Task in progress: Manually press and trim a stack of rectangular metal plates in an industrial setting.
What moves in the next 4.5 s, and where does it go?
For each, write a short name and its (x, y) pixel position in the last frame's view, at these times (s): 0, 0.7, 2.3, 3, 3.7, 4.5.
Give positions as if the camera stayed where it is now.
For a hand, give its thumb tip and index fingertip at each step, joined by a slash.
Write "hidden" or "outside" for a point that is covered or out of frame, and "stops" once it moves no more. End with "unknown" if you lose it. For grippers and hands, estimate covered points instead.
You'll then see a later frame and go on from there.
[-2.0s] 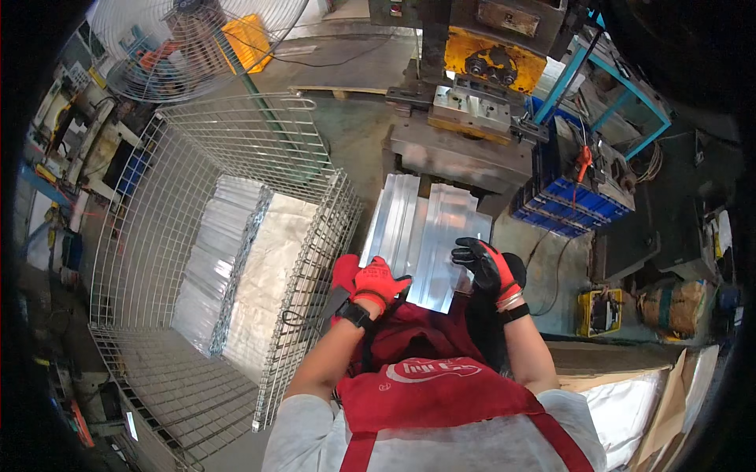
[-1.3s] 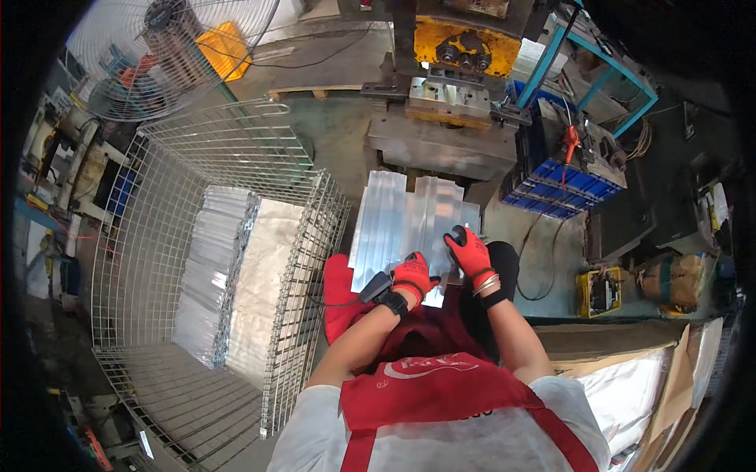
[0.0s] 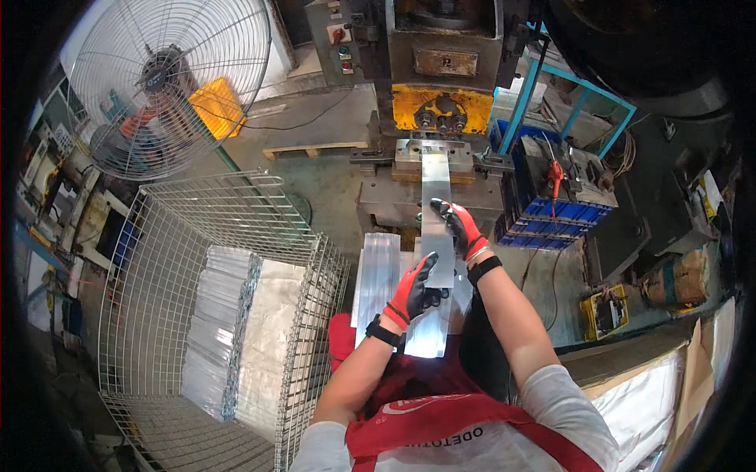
rectangular metal plate: (437, 215) (436, 217) (447, 262) (434, 222) stops
left hand: (428, 262)/(439, 260) (431, 255)/(438, 259) (402, 315)/(394, 308) (426, 272)/(445, 272) (431, 256)/(442, 259) (432, 256)/(442, 259)
right hand: (439, 204)/(431, 205) (441, 216)/(433, 220) (444, 285)/(436, 252) (441, 203)/(443, 212) (438, 216)/(434, 224) (439, 216)/(431, 219)

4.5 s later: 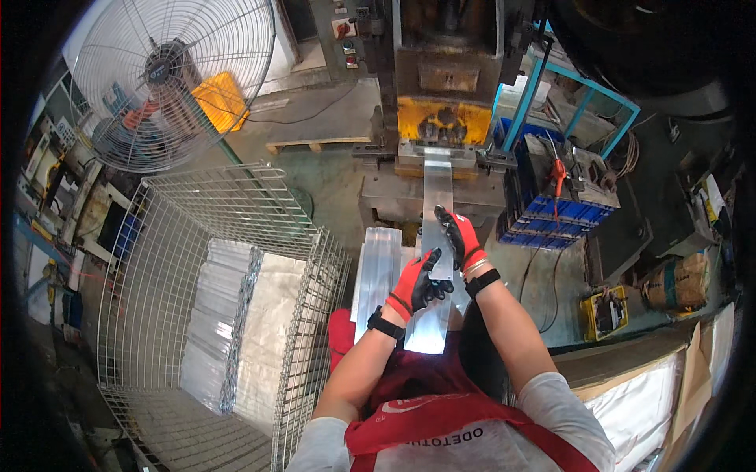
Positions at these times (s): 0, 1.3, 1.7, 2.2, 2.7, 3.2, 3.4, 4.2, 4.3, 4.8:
rectangular metal plate: (438, 212) (384, 285) stops
rectangular metal plate: hidden (427, 290) (432, 290) (439, 290) (444, 262) (433, 209) (435, 209) (438, 212) stops
left hand: (434, 250)/(443, 254) (379, 315)/(370, 322) (439, 333)/(415, 304) (434, 326)/(422, 302) (420, 315)/(450, 307) (412, 261)/(430, 259) (421, 254)/(435, 257) (433, 252)/(438, 257) stops
right hand: (441, 211)/(433, 213) (456, 284)/(446, 280) (471, 285)/(464, 280) (478, 283)/(468, 278) (461, 251)/(442, 243) (443, 190)/(447, 200) (439, 201)/(433, 207) (441, 211)/(432, 212) stops

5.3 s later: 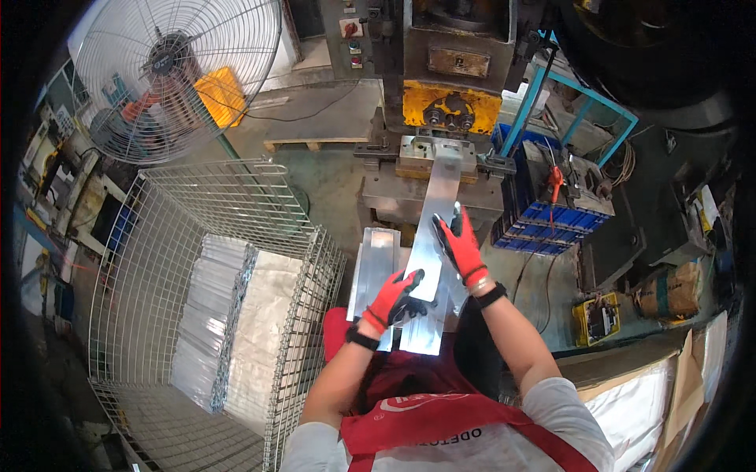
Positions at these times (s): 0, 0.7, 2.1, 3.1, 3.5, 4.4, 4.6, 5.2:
rectangular metal plate: (436, 222) (448, 242) (436, 216) (450, 267) (423, 289) (378, 282) stops
left hand: (416, 277)/(423, 275) (388, 276)/(385, 258) (433, 256)/(441, 257) (427, 340)/(435, 318) (419, 331)/(422, 324) (436, 335)/(412, 303) (432, 332)/(413, 302) (429, 334)/(408, 310)
right hand: (440, 221)/(456, 213) (451, 238)/(455, 238) (442, 204)/(441, 215) (472, 253)/(464, 248) (445, 276)/(429, 271) (474, 295)/(461, 291) (475, 301)/(463, 292) (469, 292)/(453, 293)

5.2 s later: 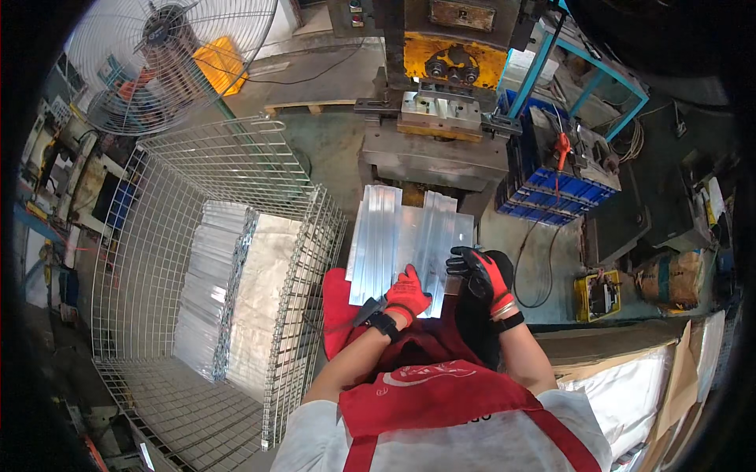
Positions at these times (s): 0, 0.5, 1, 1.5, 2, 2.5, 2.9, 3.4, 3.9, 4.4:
rectangular metal plate: (431, 251) (430, 252) (425, 252) (436, 248) (438, 252) (439, 182) (437, 175) stops
left hand: (429, 296)/(409, 270) (423, 283)/(407, 276) (434, 293)/(413, 259) (433, 287)/(422, 263) (433, 281)/(426, 263) (425, 238)/(442, 240) (426, 219)/(439, 225) (429, 213)/(440, 217) stops
right hand: (471, 252)/(455, 253) (463, 254)/(453, 251) (467, 258)/(458, 255) (463, 253)/(452, 250) (467, 246)/(459, 237) (447, 165)/(438, 166) (444, 183)/(433, 171) (442, 173)/(435, 177) (441, 173)/(434, 172) (445, 176)/(436, 171)

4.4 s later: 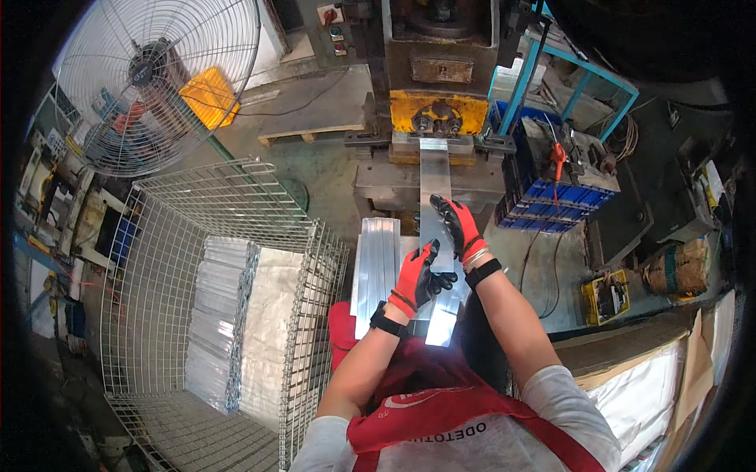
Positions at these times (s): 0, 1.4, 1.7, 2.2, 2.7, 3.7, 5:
rectangular metal plate: (436, 204) (438, 208) (435, 201) (434, 202) (436, 202) (433, 285) (405, 281)
left hand: (431, 243)/(444, 249) (421, 267)/(433, 259) (432, 245)/(446, 243) (432, 246)/(441, 242) (432, 241)/(441, 244) (422, 323)/(422, 323) (407, 310)/(393, 311)
right hand: (441, 205)/(433, 200) (442, 191)/(444, 197) (442, 184)/(437, 185) (439, 196)/(435, 205) (439, 195)/(435, 206) (452, 278)/(448, 267) (477, 279)/(463, 276)

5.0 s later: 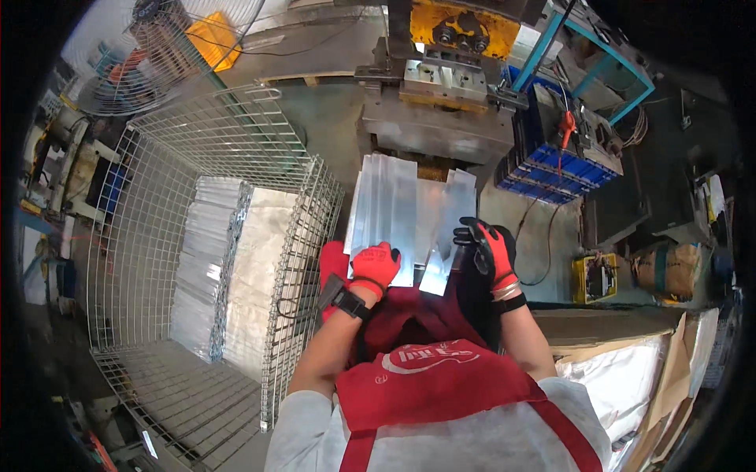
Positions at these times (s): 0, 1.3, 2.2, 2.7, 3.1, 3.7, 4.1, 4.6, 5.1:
rectangular metal plate: (403, 222) (406, 202) (406, 202) (406, 202) (406, 202) hidden hidden hidden hidden
rectangular metal plate: (449, 231) (459, 170) (442, 138) (443, 140) (443, 142) (437, 158) (420, 191) (444, 149) (442, 142)
left hand: (402, 254)/(387, 254) (435, 228)/(442, 218) (438, 181)/(446, 188) (439, 181)/(446, 189) (440, 182)/(445, 187) (414, 223)/(407, 228) (382, 210)/(366, 181) (432, 200)/(453, 204) (439, 184)/(448, 189)
right hand: (479, 227)/(464, 223) (466, 167)/(461, 170) (448, 141)/(441, 151) (451, 144)/(439, 144) (449, 143)/(442, 148) (451, 168)/(480, 131) (462, 217)/(466, 209) (447, 134)/(447, 139) (448, 144)/(440, 148)

